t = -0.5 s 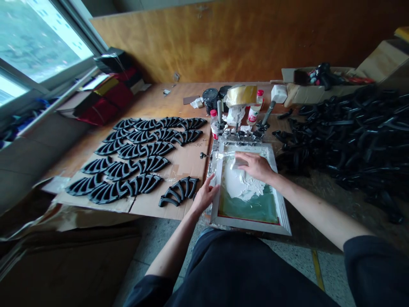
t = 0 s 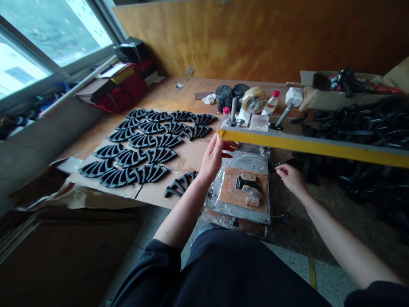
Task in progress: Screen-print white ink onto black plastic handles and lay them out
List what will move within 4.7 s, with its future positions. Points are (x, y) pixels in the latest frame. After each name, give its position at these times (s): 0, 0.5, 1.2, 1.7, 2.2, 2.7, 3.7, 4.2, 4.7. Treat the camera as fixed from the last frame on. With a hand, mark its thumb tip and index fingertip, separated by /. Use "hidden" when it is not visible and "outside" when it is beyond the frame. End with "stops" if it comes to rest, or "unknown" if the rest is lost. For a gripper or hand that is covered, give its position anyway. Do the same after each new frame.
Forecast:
aluminium screen-printing frame: (294, 143) (284, 149) stops
black plastic handle: (172, 192) (167, 190) (163, 178) (178, 146) (180, 145) hidden hidden hidden hidden
black plastic handle: (178, 187) (175, 184) (170, 172) (184, 143) (186, 144) hidden hidden hidden hidden
black plastic handle: (184, 182) (184, 181) (180, 170) (191, 141) (192, 144) hidden hidden hidden hidden
black plastic handle: (190, 178) (190, 178) (189, 170) (198, 142) (197, 143) hidden hidden hidden hidden
black plastic handle: (195, 176) (193, 179) (192, 168) (202, 141) (202, 144) hidden hidden hidden hidden
black plastic handle: (248, 183) (248, 183) (248, 183) (247, 183) (247, 183) (246, 182) hidden hidden (198, 180)
left hand: (220, 134)/(231, 136) (193, 193)/(187, 185) (193, 184)/(189, 175) (200, 152)/(200, 148) (204, 163)/(203, 158) (257, 193)/(261, 199) unknown
right hand: (280, 168)/(276, 169) (203, 186)/(202, 187) (193, 178)/(194, 175) (198, 150)/(203, 149) unknown

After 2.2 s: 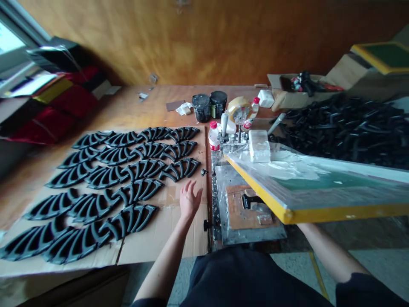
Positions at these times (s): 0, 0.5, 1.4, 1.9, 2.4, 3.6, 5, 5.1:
aluminium screen-printing frame: (313, 179) (313, 179) (313, 179) (313, 179) (313, 179) (298, 182) (263, 197) (261, 201)
black plastic handle: (252, 199) (251, 198) hidden hidden (198, 210) hidden (203, 218) (203, 218)
left hand: (200, 189)/(197, 182) (274, 215)/(275, 217) unknown

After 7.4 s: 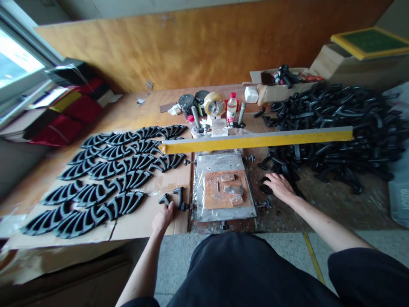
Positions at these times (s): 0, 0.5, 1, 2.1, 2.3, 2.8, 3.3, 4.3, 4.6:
aluminium screen-printing frame: (243, 140) (247, 135) (240, 183) (234, 183) (239, 182) (251, 135) (251, 135) (249, 149) (238, 184)
ink-covered squeegee: (219, 128) (219, 128) (219, 128) (217, 187) (216, 129) stops
black plastic handle: (267, 182) (224, 185) hidden hidden hidden (226, 182) (153, 207) (161, 206) (161, 206)
black plastic handle: hidden hidden hidden hidden hidden hidden (266, 171) (225, 183) hidden
right hand: (271, 183)/(264, 184) (223, 188)/(220, 185) (253, 173)/(252, 168) (224, 187)/(219, 182) (234, 143)/(232, 134) (230, 185)/(232, 184) (269, 176)/(262, 174) (219, 203)/(214, 191) (255, 161)/(254, 157)

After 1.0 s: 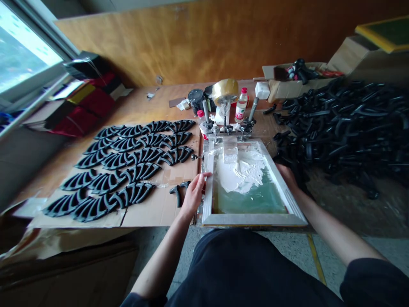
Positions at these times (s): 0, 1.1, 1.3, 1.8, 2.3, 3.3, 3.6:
aluminium screen-printing frame: (247, 181) (241, 180) (247, 179) (263, 132) (263, 132) (261, 145) (246, 182)
ink-covered squeegee: (230, 151) (228, 181) (231, 123) stops
black plastic handle: hidden hidden hidden (234, 178) (162, 199) (171, 197) (171, 197)
black plastic handle: hidden hidden hidden hidden (274, 170) (232, 179) hidden
left hand: (203, 176)/(210, 175) (213, 184)/(210, 177) (202, 171)/(209, 170) (217, 168)/(227, 173) (172, 194)/(175, 201) (196, 144)/(209, 148) (208, 180)/(210, 174)
right hand: (262, 172)/(260, 166) (232, 183)/(227, 178) (244, 140)/(242, 131) (237, 182)/(240, 181) (277, 175)/(270, 173) (226, 199)/(221, 187) (264, 159)/(263, 155)

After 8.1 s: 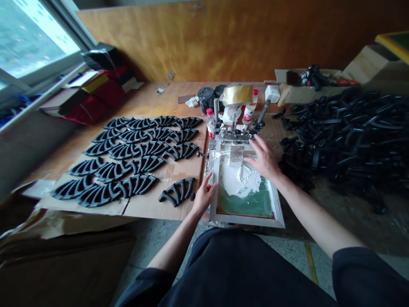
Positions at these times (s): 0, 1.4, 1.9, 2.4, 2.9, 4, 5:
aluminium screen-printing frame: (244, 182) (268, 154) (270, 137) (270, 137) (270, 137) (270, 137) (245, 182)
black plastic handle: (190, 187) (190, 187) (190, 187) (190, 187) (190, 187) (188, 164) (189, 166)
black plastic handle: (183, 189) (183, 189) (183, 189) (183, 189) (183, 189) (182, 165) (183, 166)
black plastic handle: (175, 193) (175, 193) (175, 193) (175, 193) (176, 189) (175, 165) (176, 167)
black plastic handle: (167, 197) (167, 197) (167, 197) (167, 197) (168, 192) (168, 167) (170, 169)
black plastic handle: hidden (240, 181) (219, 186) (160, 203) (160, 199) (161, 171) (163, 171)
black plastic handle: (314, 204) (314, 204) (314, 204) (306, 196) (234, 181) (237, 179) hidden
left hand: (216, 184)/(212, 174) (205, 146)/(214, 145) (223, 185)/(229, 192) (169, 196)/(173, 209) (182, 196)/(176, 192) (185, 175)/(180, 167) (217, 183)/(213, 174)
right hand: (250, 156)/(251, 143) (274, 148)/(273, 152) (233, 188)/(234, 190) (301, 196)/(302, 190) (239, 184)/(232, 183) (198, 182)/(196, 173) (247, 156)/(248, 143)

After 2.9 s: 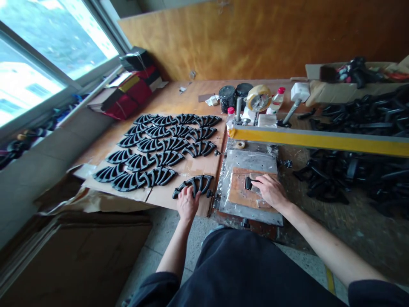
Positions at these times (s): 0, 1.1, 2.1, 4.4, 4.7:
aluminium screen-printing frame: (307, 138) (307, 138) (264, 186) (296, 141) (296, 141)
ink-covered squeegee: (267, 121) (267, 121) (260, 157) (263, 124) (263, 124)
black plastic handle: (208, 183) (205, 162) stops
black plastic handle: (201, 183) (199, 162) stops
black plastic handle: (194, 185) (193, 161) stops
black plastic handle: (187, 187) (187, 163) stops
black plastic handle: (179, 192) (180, 166) stops
black plastic handle: (252, 183) (256, 181) hidden hidden (202, 193)
black plastic handle: hidden hidden hidden (313, 173) (254, 183)
left hand: (199, 192)/(192, 187) (202, 172)/(198, 164) (234, 184)/(230, 174) unknown
right hand: (257, 186)/(249, 185) (216, 181)/(214, 171) (269, 159)/(271, 145) (314, 174)/(310, 168) (262, 188)/(251, 182)

